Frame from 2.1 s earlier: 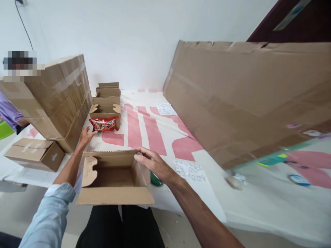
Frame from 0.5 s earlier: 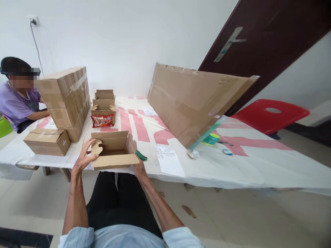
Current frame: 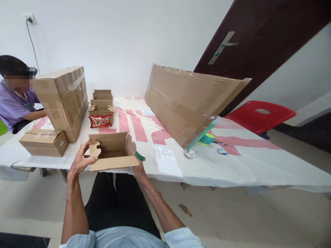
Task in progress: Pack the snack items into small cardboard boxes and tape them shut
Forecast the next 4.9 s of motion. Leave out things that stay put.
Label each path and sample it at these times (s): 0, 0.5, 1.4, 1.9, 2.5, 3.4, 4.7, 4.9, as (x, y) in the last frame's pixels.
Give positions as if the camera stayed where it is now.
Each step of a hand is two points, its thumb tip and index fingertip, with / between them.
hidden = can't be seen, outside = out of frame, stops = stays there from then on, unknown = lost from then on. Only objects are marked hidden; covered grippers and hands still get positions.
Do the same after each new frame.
empty open cardboard box: (112, 152) (111, 155) (113, 158) (112, 160) (112, 161) (107, 158) (100, 155) (100, 154)
green utility knife: (140, 156) hidden hidden hidden hidden (138, 154) (132, 155) (132, 155)
left hand: (98, 157)/(91, 140) (93, 154)/(89, 142) (89, 160)/(89, 148) (91, 163)/(88, 149) (90, 162)/(87, 151) (95, 173)/(88, 149) (87, 171)/(85, 158) (85, 170)/(84, 160)
right hand: (130, 157)/(129, 161) (132, 153)/(131, 149) (137, 163)/(134, 161) (136, 163)/(134, 165) (136, 164)/(132, 160) (134, 153)/(135, 153) (136, 160)/(135, 156) (135, 159)/(135, 155)

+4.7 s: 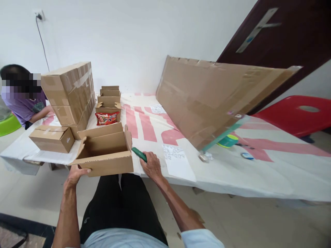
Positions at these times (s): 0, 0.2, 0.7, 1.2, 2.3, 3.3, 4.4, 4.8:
empty open cardboard box: (105, 152) (105, 152) (109, 154) (113, 153) (117, 151) (112, 155) (115, 159) (116, 155)
green utility knife: (139, 154) (139, 154) (146, 156) stops
left hand: (91, 168)/(90, 155) (89, 167)/(89, 156) (93, 163)/(94, 154) (100, 162)/(96, 149) (103, 160)/(94, 142) (102, 168)/(98, 150) unknown
right hand: (143, 159)/(142, 155) (142, 158)/(142, 154) (134, 157)/(130, 145) (137, 156)/(129, 147) (140, 156)/(132, 148) (131, 169)/(129, 147) (141, 157)/(140, 153) (142, 158)/(141, 155)

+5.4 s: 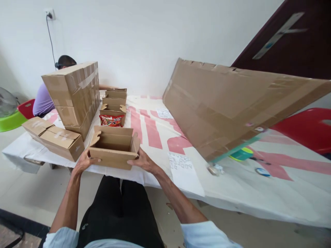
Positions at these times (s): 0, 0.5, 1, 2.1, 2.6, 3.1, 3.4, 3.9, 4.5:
empty open cardboard box: (114, 148) (111, 125) (112, 120) (111, 116) (110, 117) (110, 124) (110, 124) (112, 120) (115, 116)
green utility knife: (148, 162) (148, 162) (143, 158) (143, 157) (141, 157) (142, 160) (141, 158) (142, 159) (144, 159)
left hand: (101, 159)/(99, 149) (111, 140)/(108, 139) (115, 131)/(113, 137) (115, 124)/(113, 130) (115, 127)/(112, 132) (112, 141)/(111, 141) (109, 142)/(108, 143) (115, 125)/(112, 132) (117, 124)/(113, 131)
right hand: (127, 161)/(126, 144) (119, 133)/(121, 119) (143, 160)/(143, 157) (144, 159)/(143, 157) (144, 159)/(142, 156) (143, 161)/(143, 159) (143, 161)/(142, 159) (144, 159)/(143, 157) (145, 156)/(143, 153)

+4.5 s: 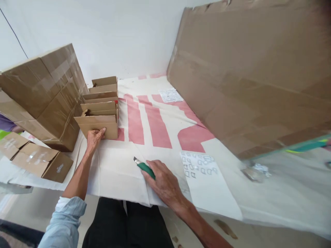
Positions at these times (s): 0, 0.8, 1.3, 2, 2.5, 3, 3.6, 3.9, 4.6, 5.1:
empty open cardboard box: (98, 121) (100, 119) (97, 118) (90, 116) stops
green utility knife: (145, 169) (154, 175) (154, 175) (147, 172) (144, 171) (143, 166) (143, 164) (145, 162) (153, 173) (159, 167)
small taped box with green snack pack: (42, 162) (42, 162) (42, 162) (42, 162) (45, 167) (86, 177) (101, 174) (106, 173) (111, 183) (113, 187)
small open cardboard box: (100, 101) (95, 94) (91, 90) stops

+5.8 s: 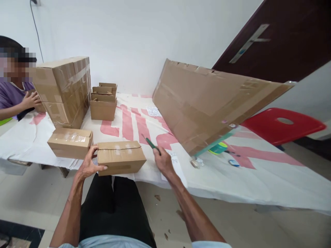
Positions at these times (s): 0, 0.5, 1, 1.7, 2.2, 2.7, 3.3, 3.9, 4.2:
green utility knife: (152, 144) (122, 145) (114, 144) (139, 142) (119, 142) (128, 142) (145, 156) hidden hidden
small taped box with green snack pack: (121, 158) (119, 159) (119, 159) (121, 159) (121, 159) (121, 158) (122, 154) (113, 151) (113, 152)
left hand: (107, 168)/(102, 149) (107, 168)/(102, 149) (107, 168)/(102, 149) (107, 167)/(103, 148) (107, 167)/(103, 147) (107, 167)/(103, 147) (109, 166)/(100, 136) (102, 164)/(92, 136) (102, 169)/(96, 141)
right hand: (152, 149)/(149, 150) (123, 144)/(125, 149) (114, 142)/(119, 146) (141, 140)/(141, 143) (121, 141)/(124, 144) (129, 142)/(136, 144) (145, 152)/(142, 152) (122, 155)/(120, 145) (128, 155)/(127, 154)

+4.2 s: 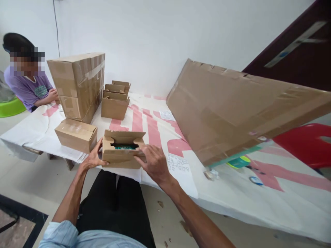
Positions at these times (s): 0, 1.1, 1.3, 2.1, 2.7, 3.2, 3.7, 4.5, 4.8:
small taped box with green snack pack: (123, 150) (128, 152) (131, 153) (135, 152) (135, 151) (126, 146) (121, 145) stops
small white sticker: hidden (119, 152) (122, 151) (126, 150) (126, 149) (187, 139) (185, 162) (178, 160) (178, 161)
left hand: (110, 165)/(105, 137) (121, 171)/(115, 140) (124, 171)/(118, 140) (127, 170)/(122, 140) (127, 170)/(122, 140) (114, 160)/(107, 135) (112, 158)/(103, 134) stops
right hand: (137, 155)/(136, 154) (123, 149)/(124, 154) (124, 149)/(126, 153) (129, 147)/(127, 150) (128, 147)/(127, 151) (190, 141)/(190, 145) (188, 166)/(188, 167) (181, 163)/(179, 164) (181, 163)/(179, 165)

